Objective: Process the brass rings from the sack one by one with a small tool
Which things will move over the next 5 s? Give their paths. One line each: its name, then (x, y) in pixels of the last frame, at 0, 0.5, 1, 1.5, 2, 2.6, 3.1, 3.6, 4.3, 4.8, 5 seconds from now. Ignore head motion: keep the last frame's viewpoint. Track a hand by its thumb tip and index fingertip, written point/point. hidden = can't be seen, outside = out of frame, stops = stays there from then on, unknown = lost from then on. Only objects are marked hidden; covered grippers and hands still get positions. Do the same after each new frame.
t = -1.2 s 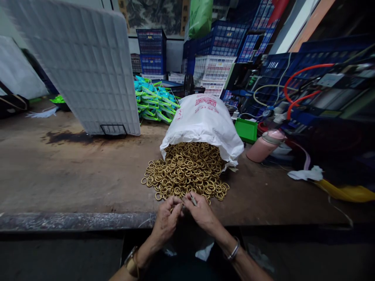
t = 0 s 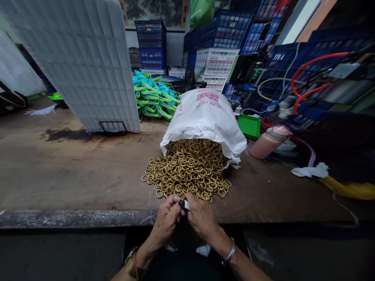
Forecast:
small white-handled knife: (185, 205) (182, 192) (176, 191) (191, 189) (191, 192) (189, 197) (187, 200) (220, 199) (206, 200) (214, 199) (215, 198)
brass ring: hidden hidden hidden (179, 194) (181, 197) (183, 198) (183, 201) (179, 201) hidden hidden hidden
handful of brass rings: hidden (169, 221) (163, 212) hidden hidden hidden hidden (178, 215) (176, 222) (181, 223) hidden
left hand: (183, 201)/(182, 209) (175, 203)/(178, 209) (166, 195)/(168, 203) (176, 192)/(176, 194) (181, 194)/(180, 203) (179, 194)/(179, 201) (183, 197)/(180, 206) (182, 197)/(183, 206) (181, 206)/(182, 207) (187, 203)/(186, 207) (193, 201)/(191, 196)
right hand: (191, 206)/(186, 204) (186, 195)/(182, 192) (183, 194)/(179, 191) (181, 188)/(185, 197) (182, 188)/(186, 197) (190, 199)/(187, 201) (190, 202)/(185, 204) (217, 200)/(212, 198) (209, 201)/(204, 197) (209, 197)/(207, 197) (206, 197)/(207, 200)

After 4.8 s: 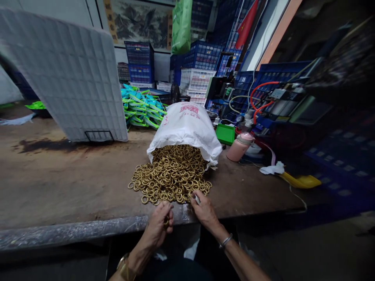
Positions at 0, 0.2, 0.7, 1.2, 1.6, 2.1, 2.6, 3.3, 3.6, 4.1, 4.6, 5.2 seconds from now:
small white-handled knife: (196, 199) (197, 197) (190, 200) (188, 201) (187, 206) (184, 210) (178, 208) (142, 207) (142, 206) (158, 195) (165, 198) (174, 203)
brass ring: (192, 196) (189, 199) (178, 204) (177, 207) (178, 206) (180, 208) (177, 212) hidden hidden hidden hidden hidden
brass ring: hidden hidden hidden hidden hidden hidden hidden hidden hidden (146, 198) (154, 203) (163, 212)
handful of brass rings: (166, 222) hidden hidden hidden hidden hidden hidden (120, 232) (121, 225) hidden hidden hidden
left hand: (171, 203)/(171, 207) (176, 200)/(175, 197) (178, 201)/(178, 205) (176, 204)/(177, 211) (179, 205)/(177, 213) (181, 206)/(178, 212) (177, 213)/(174, 222) (123, 216)/(129, 216) (126, 210)/(129, 214) (142, 196)/(144, 196) (155, 203)/(156, 209) (161, 210)/(161, 219)
right hand: (192, 198)/(191, 197) (189, 197)/(190, 200) (181, 200)/(183, 205) (179, 200)/(181, 207) (178, 202)/(179, 209) (183, 209)/(180, 212) (184, 215)/(177, 212) (151, 208)/(145, 203) (153, 203)/(147, 203) (150, 194)/(152, 201) (155, 198)/(159, 204) (166, 202)/(166, 208)

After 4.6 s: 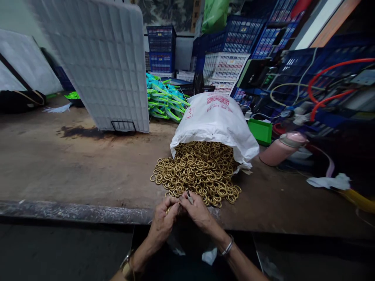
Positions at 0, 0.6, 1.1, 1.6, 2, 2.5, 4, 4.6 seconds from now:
small white-handled knife: (190, 198) (200, 206) (190, 215) (192, 202) (180, 193) (189, 192) (200, 207) (193, 214)
brass ring: (179, 202) (189, 214) (187, 213) (195, 237) hidden hidden hidden hidden
left hand: (181, 204)/(181, 209) (188, 212)/(186, 221) (189, 211)/(185, 217) (196, 236)/(193, 244) (195, 234)/(198, 232) (203, 245)/(204, 249) (190, 212)/(189, 218) (187, 210)/(185, 216)
right hand: (180, 197)/(184, 204) (192, 204)/(191, 210) (194, 220)/(187, 216) (198, 209)/(190, 202) (185, 195)/(184, 192) (193, 194)/(188, 191) (192, 203)/(194, 215) (193, 216)/(188, 217)

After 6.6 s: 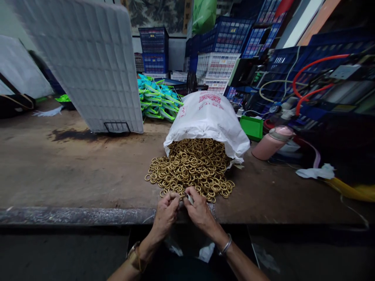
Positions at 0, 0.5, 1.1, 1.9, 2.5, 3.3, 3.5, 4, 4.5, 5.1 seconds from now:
small white-handled knife: (190, 199) (190, 199) (189, 202) (186, 199) (175, 192) (186, 191) (187, 192) (188, 195) (187, 195) (180, 203)
brass ring: (182, 201) (180, 201) (180, 203) (179, 212) (163, 212) hidden hidden hidden hidden hidden
brass ring: hidden hidden hidden hidden hidden (177, 193) (175, 195) (176, 201) (176, 201) (173, 203)
left hand: (180, 195)/(179, 198) (179, 199)/(180, 210) (179, 202)/(177, 210) (178, 210)/(178, 217) (164, 200)/(167, 204) (171, 195)/(170, 194) (174, 196)/(174, 198) (176, 200)/(178, 202) (175, 199)/(174, 205) (175, 200)/(174, 206)
right hand: (186, 198)/(185, 197) (181, 197)/(183, 202) (185, 201)/(182, 204) (191, 204)/(185, 200) (182, 194)/(177, 190) (180, 191)/(178, 194) (178, 193)/(177, 197) (178, 194)/(181, 201) (179, 193)/(179, 201) (187, 208)/(178, 206)

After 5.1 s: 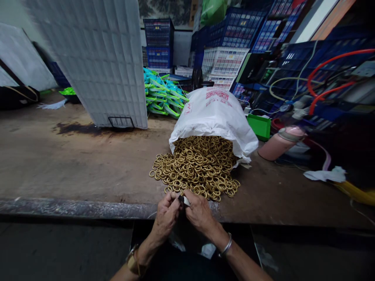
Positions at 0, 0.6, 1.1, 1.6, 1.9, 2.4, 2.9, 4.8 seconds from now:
small white-handled knife: (185, 201) (189, 195) (176, 185) (184, 188) (189, 188) (191, 187) (192, 191) (185, 186)
brass ring: (179, 201) (184, 206) (166, 201) hidden hidden hidden hidden hidden
left hand: (181, 198)/(180, 203) (181, 205)/(180, 213) (165, 196)/(169, 194) (170, 189)/(171, 190) (175, 188)/(174, 194) (180, 190)/(179, 197) (180, 186)/(179, 193) (172, 193)/(171, 189)
right hand: (192, 206)/(183, 203) (194, 200)/(187, 197) (182, 188)/(179, 184) (184, 189)/(179, 185) (180, 185)/(181, 190) (182, 186)/(185, 191) (187, 188)/(185, 193) (178, 188)/(178, 188)

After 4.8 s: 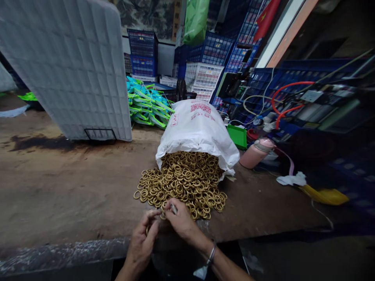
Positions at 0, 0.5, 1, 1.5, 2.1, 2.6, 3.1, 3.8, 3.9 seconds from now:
small white-handled knife: (174, 208) (188, 213) (194, 212) (183, 222) (188, 220) (178, 231) (179, 218) (172, 211) (173, 211)
brass ring: (163, 214) (176, 218) (182, 221) (180, 222) (174, 230) (174, 230) (168, 238) hidden hidden
handful of brass rings: hidden hidden hidden hidden hidden hidden (162, 261) (158, 239) (160, 236)
left hand: (160, 221)/(159, 214) (177, 218)/(177, 222) (181, 220)/(181, 227) (180, 219)/(178, 225) (176, 229)/(172, 237) (177, 231)/(172, 241) (167, 234)/(170, 246) (163, 221)/(162, 224) (165, 218)/(163, 222)
right hand: (167, 212)/(166, 212) (177, 212)/(180, 219) (184, 210)/(186, 222) (186, 224)/(180, 226) (191, 226)/(182, 223) (184, 235)/(176, 233) (188, 221)/(181, 217) (181, 216)/(175, 211) (183, 215)/(176, 210)

